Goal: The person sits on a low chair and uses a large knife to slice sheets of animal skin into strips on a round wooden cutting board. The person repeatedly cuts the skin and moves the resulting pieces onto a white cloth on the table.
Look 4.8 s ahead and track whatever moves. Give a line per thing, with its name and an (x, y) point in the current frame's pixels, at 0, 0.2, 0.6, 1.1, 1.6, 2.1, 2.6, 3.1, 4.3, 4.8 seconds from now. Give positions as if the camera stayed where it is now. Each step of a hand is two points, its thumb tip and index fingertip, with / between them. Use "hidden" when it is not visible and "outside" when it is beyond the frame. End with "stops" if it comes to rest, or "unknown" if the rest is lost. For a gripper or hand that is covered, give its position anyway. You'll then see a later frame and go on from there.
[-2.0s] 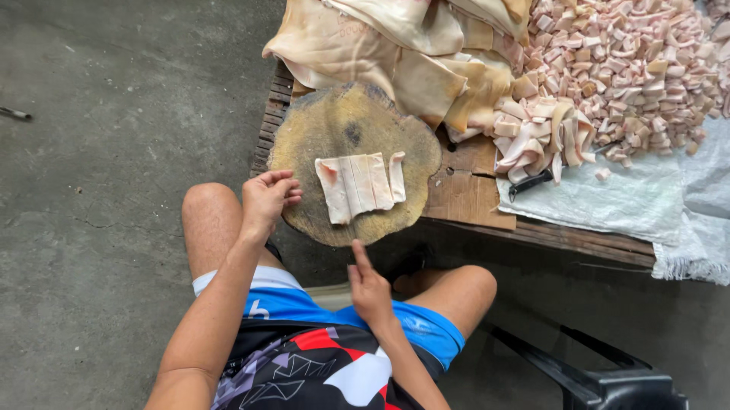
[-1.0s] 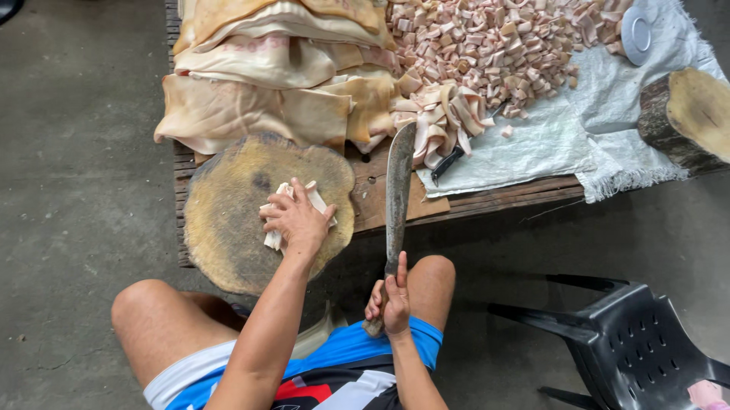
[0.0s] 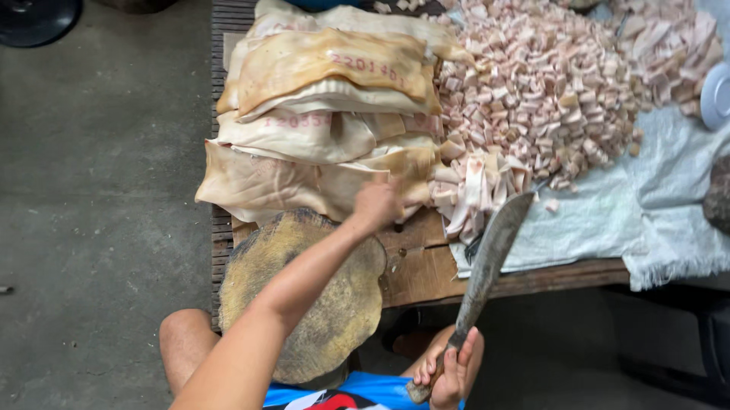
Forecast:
large knife: (481, 285) (446, 281) (458, 298) (478, 327) (451, 327) (324, 334) (351, 278) (309, 338) (302, 338) (398, 382)
long sheet of animal skin: (348, 188) (350, 187) (346, 174) (341, 140) (330, 302) (303, 315) (299, 314) (294, 317) (265, 322) (263, 330)
left hand: (411, 207)/(403, 176) (391, 210)/(381, 171) (349, 185)/(345, 180) (294, 111)/(293, 109) (249, 326)/(252, 321) (224, 332)/(232, 328) (204, 343)/(213, 329) (203, 342)/(213, 326) (203, 344)/(210, 329) (200, 350)/(208, 334)
right hand: (454, 353)/(473, 330) (430, 357)/(446, 329) (441, 381)/(458, 352) (462, 396)/(476, 366) outside/(462, 380) (333, 406)/(351, 368) (369, 321)/(370, 328) outside/(326, 395) outside/(323, 390) outside

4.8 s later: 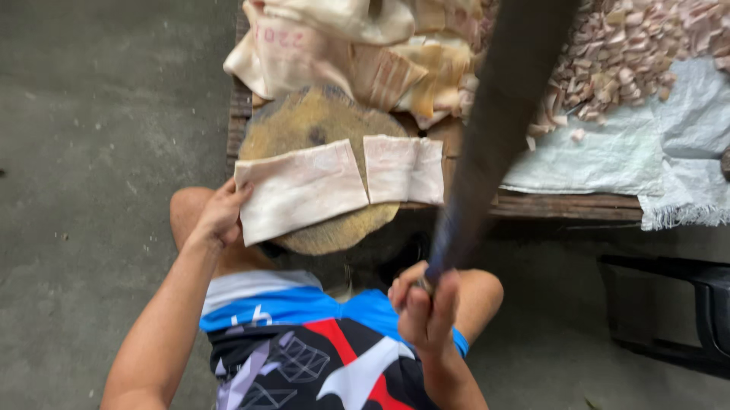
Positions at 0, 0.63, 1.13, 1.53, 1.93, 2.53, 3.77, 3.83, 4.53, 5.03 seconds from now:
large knife: (485, 148) (376, 177) (374, 159) (348, 187) (365, 175) (469, 148) (346, 161) (373, 147) (355, 195) (327, 194)
long sheet of animal skin: (303, 190) (302, 188) (306, 192) (295, 188) (307, 195) (296, 197) (316, 193) (315, 199) (286, 188) (309, 193)
left hand: (251, 183)/(257, 173) (261, 183)/(266, 173) (264, 182)/(270, 171) (262, 184)/(268, 174) (276, 187)/(283, 177) (258, 193)/(265, 182) (282, 190)/(284, 184) (282, 191)/(284, 185) (276, 196)/(270, 190) (285, 209)/(288, 210)
right hand: (411, 295)/(444, 279) (378, 252)/(387, 222) (381, 267)/(394, 230) (356, 254)/(362, 226) (372, 261)/(382, 231) (400, 299)/(414, 282) (377, 257)/(381, 225) (395, 266)/(407, 234) (367, 255)/(375, 228) (340, 267)/(347, 237)

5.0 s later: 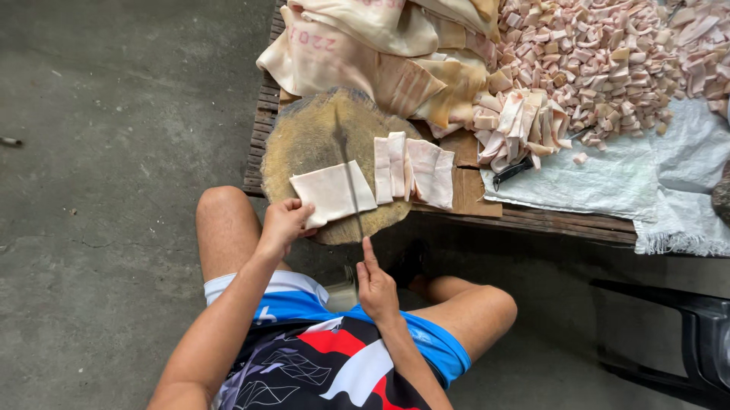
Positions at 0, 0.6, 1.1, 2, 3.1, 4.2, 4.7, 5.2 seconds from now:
large knife: (352, 194) (392, 196) (380, 192) (364, 196) (450, 161) (472, 207) (468, 188) (470, 189)
long sheet of animal skin: (333, 192) (341, 197) (334, 200) (329, 203) (344, 194) (417, 167) (407, 163) (397, 155)
left hand: (309, 205)/(311, 207) (311, 207)/(306, 198) (313, 211)/(309, 204) (311, 211)/(308, 202) (289, 214)/(290, 213) (388, 205)/(441, 164) (365, 188)/(430, 159) (387, 174)/(401, 162)
right hand: (359, 264)/(368, 236) (390, 272)/(402, 256) (381, 270)/(392, 241) (371, 263)/(377, 235) (404, 305)/(434, 287) (451, 244)/(447, 239) (465, 223)/(441, 210) (467, 217)/(448, 221)

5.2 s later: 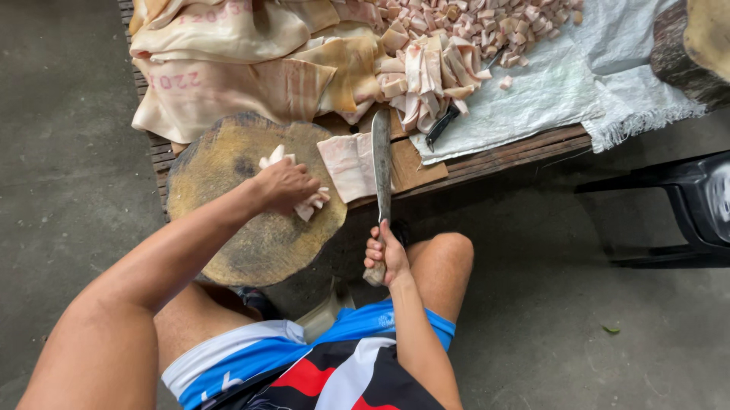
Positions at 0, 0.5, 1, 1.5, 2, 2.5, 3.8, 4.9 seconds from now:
large knife: (382, 191) (456, 169) (414, 175) (280, 222) (365, 186) (300, 217) (262, 244) (262, 244)
long sheet of animal skin: (297, 186) (405, 56) hidden hidden hidden hidden hidden hidden
short rectangular piece of animal skin: (348, 165) (348, 165) (342, 177) (254, 231) (254, 232) (243, 236) (250, 240) (252, 242)
left hand: (294, 209)/(305, 190) (408, 104)/(370, 46) (321, 182)/(318, 168) (192, 251)/(193, 241) (183, 254)/(188, 240) (178, 254)/(183, 241) (200, 248)/(206, 239) (207, 249)/(208, 240)
right hand: (390, 221)/(374, 232) (436, 234)/(414, 238) (416, 243)/(391, 242) (318, 293)/(317, 263) (349, 329)/(369, 298) (334, 276)/(333, 247) (298, 304)/(290, 275) (303, 312)/(296, 284)

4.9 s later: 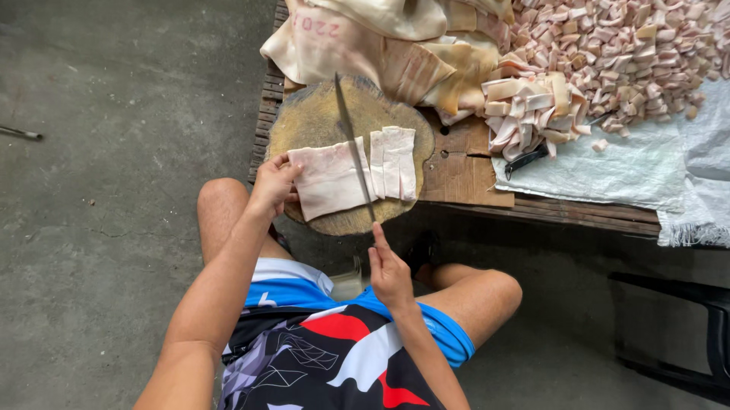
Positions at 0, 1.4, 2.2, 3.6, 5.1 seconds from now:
large knife: (362, 177) (360, 182) (374, 186) (332, 188) (630, 111)
short rectangular piece of animal skin: (330, 179) (336, 176) (328, 181) (348, 172) (585, 33)
left hand: (300, 165)/(301, 159) (315, 184)/(305, 173) (313, 189)/(304, 180) (292, 182)/(290, 179) (607, 43)/(574, 17)
right hand: (371, 252)/(378, 224) (370, 254)/(378, 226) (381, 257)/(390, 230) (352, 265)/(358, 236) (576, 155)/(601, 152)

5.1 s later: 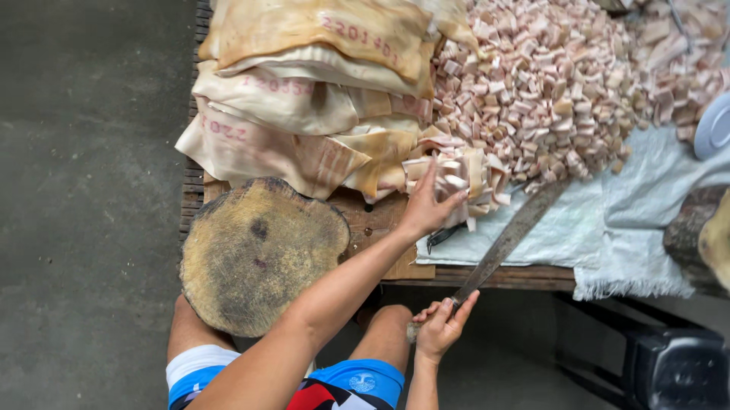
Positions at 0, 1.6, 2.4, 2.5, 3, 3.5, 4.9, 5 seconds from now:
left hand: (461, 196)/(434, 159) (35, 365)/(39, 356) outside outside outside outside unknown

